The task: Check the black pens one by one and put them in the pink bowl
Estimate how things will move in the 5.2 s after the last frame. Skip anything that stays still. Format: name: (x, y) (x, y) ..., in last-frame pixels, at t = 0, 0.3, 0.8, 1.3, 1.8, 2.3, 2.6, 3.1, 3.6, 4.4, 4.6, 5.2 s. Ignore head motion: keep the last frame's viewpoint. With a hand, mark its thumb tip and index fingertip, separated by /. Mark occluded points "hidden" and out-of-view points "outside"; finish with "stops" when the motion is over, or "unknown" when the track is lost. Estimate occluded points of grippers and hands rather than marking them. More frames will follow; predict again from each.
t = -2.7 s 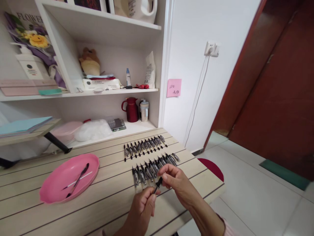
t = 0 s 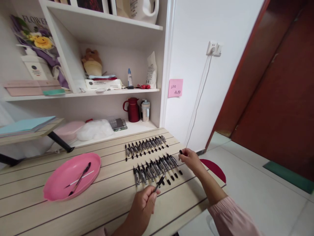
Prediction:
black pen: (158, 185) (157, 184) (157, 186) (156, 185) (88, 163) (74, 173) (76, 179) stops
black pen: (178, 168) (178, 168) (178, 168) (178, 168) (178, 168) (178, 168) (177, 169) (176, 165) (149, 186) (155, 184) (158, 185) (159, 186)
clear and black pen cap: (180, 154) (171, 162) (164, 173) hidden hidden hidden hidden hidden hidden hidden hidden hidden
left hand: (157, 193)/(161, 195) (156, 192)/(160, 193) (156, 192)/(160, 194) (155, 193)/(159, 198) (86, 171)/(89, 171) (84, 169)/(82, 168) (123, 175)/(126, 172) (145, 185)/(147, 184) (150, 180)/(153, 184) (155, 190)/(158, 196) (158, 193)/(160, 199) (158, 195)/(160, 200)
right hand: (179, 156)/(179, 157) (172, 162)/(171, 159) (162, 175)/(161, 173) (159, 178)/(158, 177) (180, 188)/(179, 186) (183, 181)/(182, 182) (183, 173)/(183, 174) (182, 169)/(183, 173) (169, 177)/(170, 178) (183, 169)/(180, 166) (175, 168)/(173, 167) (167, 170)/(166, 169)

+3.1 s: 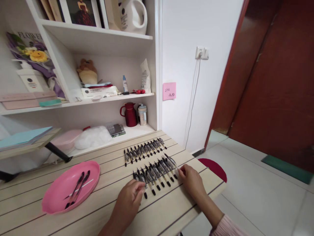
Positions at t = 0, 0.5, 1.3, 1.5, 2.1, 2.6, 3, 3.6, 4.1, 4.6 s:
black pen: (175, 167) (149, 189) (155, 187) (158, 188) stops
left hand: (144, 189)/(147, 188) (149, 183)/(152, 187) (155, 193)/(158, 199) (158, 196)/(160, 202) stops
right hand: (181, 171)/(182, 174) (168, 179)/(169, 180) (182, 171)/(179, 167) (173, 170)/(171, 168) (165, 172)/(164, 171) (164, 176)/(162, 176) (162, 176)/(165, 179) (163, 178)/(163, 177) (162, 179)/(161, 176) (163, 178)/(163, 178)

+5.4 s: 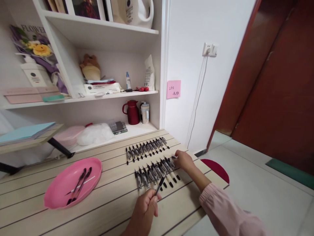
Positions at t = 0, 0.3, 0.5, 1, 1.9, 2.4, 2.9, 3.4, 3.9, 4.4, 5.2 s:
black pen: (159, 187) (159, 187) (158, 187) (159, 185) (157, 186) (123, 169) (73, 181) (75, 186) stops
black pen: (175, 172) (175, 172) (175, 172) (175, 172) (175, 172) (175, 172) (175, 172) (174, 173) (165, 169) (150, 186) (159, 185)
clear and black pen cap: (174, 157) (176, 156) (173, 159) (170, 165) hidden hidden hidden hidden hidden hidden hidden
left hand: (158, 196)/(161, 201) (157, 197)/(160, 202) (157, 196)/(160, 202) (157, 196)/(160, 202) (156, 195)/(158, 200) (119, 178)/(123, 175) (75, 184)/(74, 189) (111, 174)/(113, 170) (156, 179)/(156, 174) (151, 181)/(154, 188) (161, 191)/(162, 198)
right hand: (176, 160)/(175, 157) (175, 157)/(176, 159) (172, 158)/(173, 158) (168, 165)/(169, 164) (158, 178)/(158, 179) (178, 183)/(177, 184) (183, 186)/(183, 189) (179, 176)/(180, 179) (171, 181)/(172, 186) (177, 168)/(178, 164) (172, 167)/(172, 166)

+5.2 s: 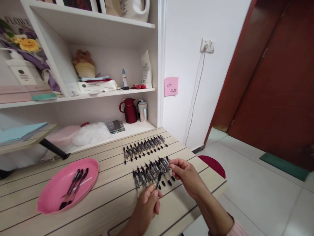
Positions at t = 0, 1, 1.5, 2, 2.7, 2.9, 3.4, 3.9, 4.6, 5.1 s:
right hand: (171, 166)/(170, 165) (164, 169)/(164, 171) (163, 171)/(163, 173) (163, 171)/(162, 173) (161, 172)/(162, 174) (160, 169)/(159, 169) (159, 170)/(160, 171) (161, 169)/(158, 170) (172, 161)/(171, 158) (166, 156)/(167, 156)

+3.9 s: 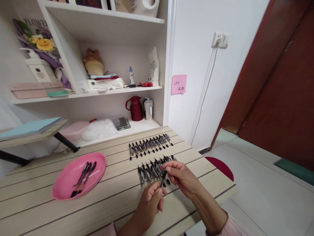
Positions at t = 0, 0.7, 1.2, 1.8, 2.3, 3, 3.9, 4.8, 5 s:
black pen: (162, 180) (160, 178) (161, 178) (161, 179) (160, 180) (80, 169) (80, 178) stops
black pen: (174, 172) (174, 172) (174, 172) (174, 172) (174, 172) (174, 172) (173, 172) (151, 187) (152, 186)
clear and black pen cap: hidden (174, 158) (171, 154) (165, 163) (163, 168) hidden hidden hidden hidden
left hand: (163, 190)/(165, 195) (161, 187)/(163, 193) (162, 188)/(164, 194) (162, 187)/(163, 194) (161, 188)/(162, 194) (81, 175)/(82, 179) (131, 177)/(133, 174) (154, 181)/(156, 188) (155, 182)/(158, 190)
right hand: (166, 167)/(163, 167) (177, 160)/(176, 156) (172, 155)/(173, 154) (163, 165)/(162, 162) (160, 173)/(162, 172) (186, 179)/(185, 181) (180, 176)/(179, 178) (178, 168)/(175, 158) (180, 169)/(177, 161)

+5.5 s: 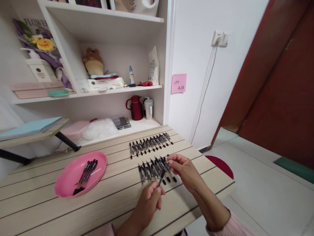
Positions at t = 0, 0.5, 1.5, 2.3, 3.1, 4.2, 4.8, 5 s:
clear and black pen cap: (171, 159) (171, 159) (171, 159) (171, 159) hidden (169, 155) (162, 165) (161, 167)
right hand: (169, 161)/(169, 160) (166, 168)/(163, 166) (166, 168)/(163, 167) (164, 169)/(165, 171) (166, 159)/(165, 162) (169, 154)/(168, 153) (158, 169)/(159, 168) (158, 168)/(158, 169)

